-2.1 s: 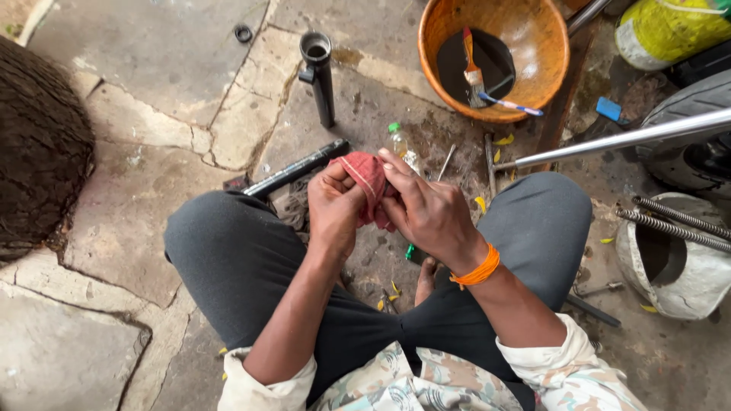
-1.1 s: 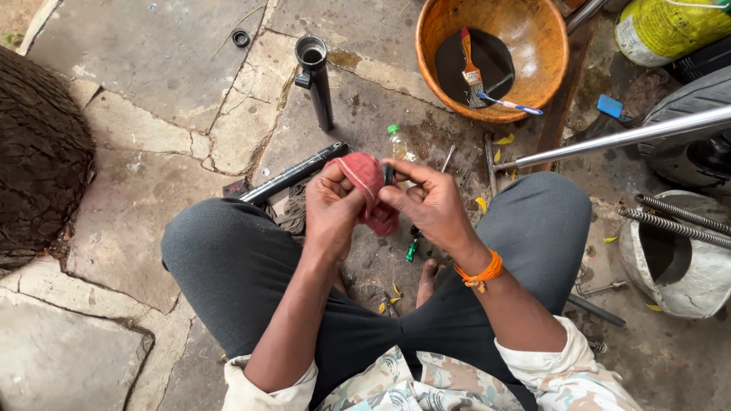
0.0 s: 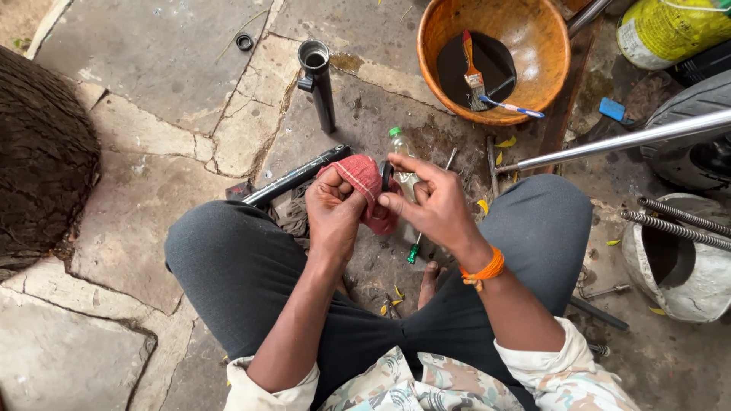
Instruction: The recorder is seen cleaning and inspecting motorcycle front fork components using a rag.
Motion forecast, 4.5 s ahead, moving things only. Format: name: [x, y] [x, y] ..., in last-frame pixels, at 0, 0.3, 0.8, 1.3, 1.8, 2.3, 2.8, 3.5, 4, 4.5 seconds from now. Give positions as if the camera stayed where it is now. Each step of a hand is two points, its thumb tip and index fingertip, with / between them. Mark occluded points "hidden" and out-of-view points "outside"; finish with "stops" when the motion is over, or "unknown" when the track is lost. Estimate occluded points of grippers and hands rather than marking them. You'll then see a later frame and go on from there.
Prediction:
red rag: [362, 186] [363, 183] [361, 184] [364, 187] [368, 189] [367, 188] [367, 189] [365, 195] [377, 214] [375, 208]
black rubber seal ring: [386, 176] [385, 178] [384, 181] [387, 180] [389, 176] [388, 176] [389, 178] [408, 174] [435, 154] [422, 190]
black rubber seal ring: hidden hidden hidden hidden hidden hidden hidden [426, 221] [424, 208] [388, 188]
left hand: [371, 186]/[371, 166] [369, 182]/[370, 165] [368, 183]/[369, 164] [369, 184]/[370, 165] [373, 188]/[374, 166] [374, 188]/[375, 166] [373, 186]/[374, 167] [353, 172]/[362, 164] [389, 204]/[399, 193] [385, 184]/[394, 178]
right hand: [384, 202]/[392, 158] [385, 192]/[381, 163] [381, 198]/[383, 155] [381, 202]/[385, 156] [386, 200]/[389, 165] [386, 202]/[393, 166] [385, 199]/[394, 153] [403, 202]/[412, 154] [436, 171]/[436, 144] [402, 204]/[396, 170]

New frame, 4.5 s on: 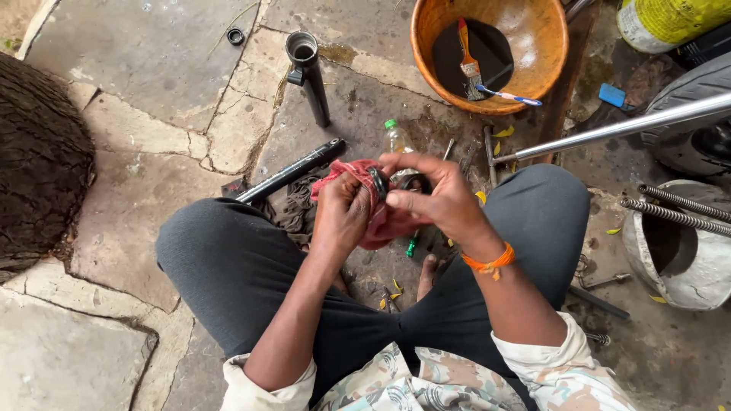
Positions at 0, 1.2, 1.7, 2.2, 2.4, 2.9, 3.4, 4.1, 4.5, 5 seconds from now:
red rag: [365, 203] [352, 183] [352, 179] [363, 204] [375, 194] [369, 181] [366, 191] [386, 186] [369, 189] [373, 193]
black rubber seal ring: [412, 184] [407, 185] [396, 200] hidden hidden hidden hidden [428, 185] [416, 197] [426, 190]
black rubber seal ring: [378, 183] [384, 177] [373, 175] [359, 174] [354, 164] [363, 160] [371, 156] [374, 159] [375, 162] [377, 168]
left hand: [375, 178]/[384, 172] [375, 189]/[378, 179] [375, 182]/[380, 178] [336, 166]/[360, 172] [333, 162]/[348, 154] [365, 180]/[372, 180] [346, 167]/[357, 148] [368, 190]/[371, 185] [359, 178]/[361, 152] [361, 179]/[360, 168]
right hand: [392, 198]/[385, 164] [378, 206]/[378, 168] [379, 198]/[379, 162] [391, 211]/[385, 202] [410, 201]/[410, 193] [379, 184]/[385, 166] [369, 197]/[371, 196] [392, 176]/[395, 167] [392, 184]/[399, 175] [396, 184]/[398, 165]

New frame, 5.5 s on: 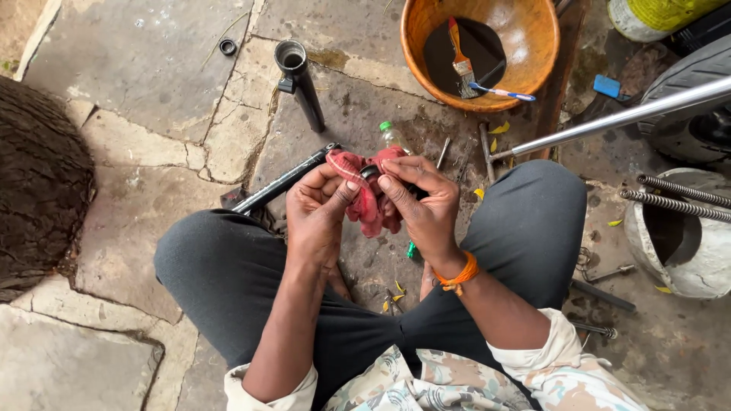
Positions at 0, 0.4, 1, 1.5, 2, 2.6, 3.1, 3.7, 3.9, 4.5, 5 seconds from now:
red rag: [368, 192] [345, 179] [359, 196] [346, 190] [350, 186] [360, 202] [357, 204] [363, 215] [361, 209] [357, 212] [360, 216]
black rubber seal ring: [416, 192] [414, 190] [413, 188] [392, 216] [392, 207] [406, 201] [415, 190] [418, 192] [419, 193] [412, 200] [395, 213]
black rubber seal ring: [370, 172] [357, 154] [363, 180] [366, 166] [365, 186] [374, 184] [383, 179] [375, 196] [375, 182] [369, 189] [370, 195]
left hand: [356, 184]/[352, 166] [346, 176]/[339, 145] [338, 170]/[347, 159] [355, 181]/[349, 156] [350, 169]/[348, 167] [358, 184]/[356, 166] [353, 180]/[355, 173] [363, 182]/[374, 193] [360, 176]/[370, 183] stops
right hand: [385, 182]/[384, 164] [360, 205]/[359, 187] [382, 182]/[374, 170] [375, 183]/[364, 185] [356, 209]/[356, 184] [367, 209]/[368, 156] [379, 202]/[378, 167] [371, 209]/[374, 170] [377, 201]/[392, 150] [373, 206]/[383, 155] [364, 210]/[371, 171]

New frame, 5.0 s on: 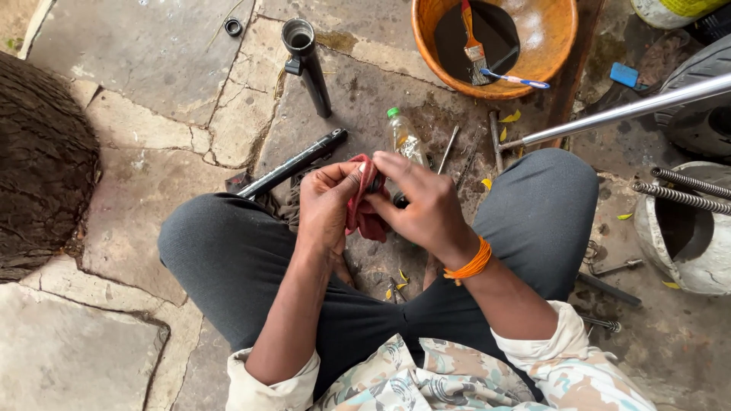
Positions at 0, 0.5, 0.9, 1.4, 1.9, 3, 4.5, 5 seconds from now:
red rag: [364, 203] [362, 198] [363, 195] [365, 195] [351, 186] [359, 182] hidden hidden
black rubber seal ring: [401, 201] [407, 190] [411, 183] [420, 180] [427, 185] [421, 173] [569, 378] [599, 389]
black rubber seal ring: [376, 182] [376, 179] [378, 170] [377, 171] [388, 171] [416, 145] [570, 376] [600, 387]
left hand: [362, 164]/[371, 170] [362, 162]/[372, 170] [364, 166]/[374, 170] [361, 162]/[371, 166] [330, 152]/[344, 157] [327, 146]/[340, 150] unknown
right hand: [370, 197]/[378, 156] [369, 195]/[375, 154] [374, 188]/[374, 167] [383, 179]/[380, 151] [380, 193]/[398, 148] [426, 157]/[406, 125] [560, 376]/[567, 372] [561, 321]/[559, 307]

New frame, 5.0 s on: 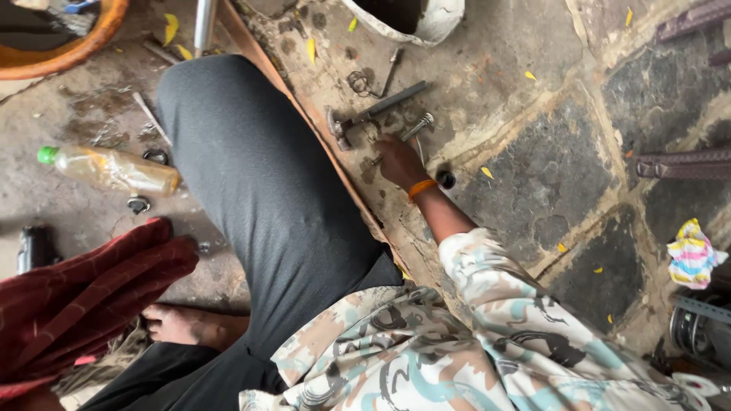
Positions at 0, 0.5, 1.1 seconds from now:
short metal damper rod: [404, 137] [394, 100] outside
right hand: [389, 157]/[377, 149] [412, 78]/[416, 69] outside

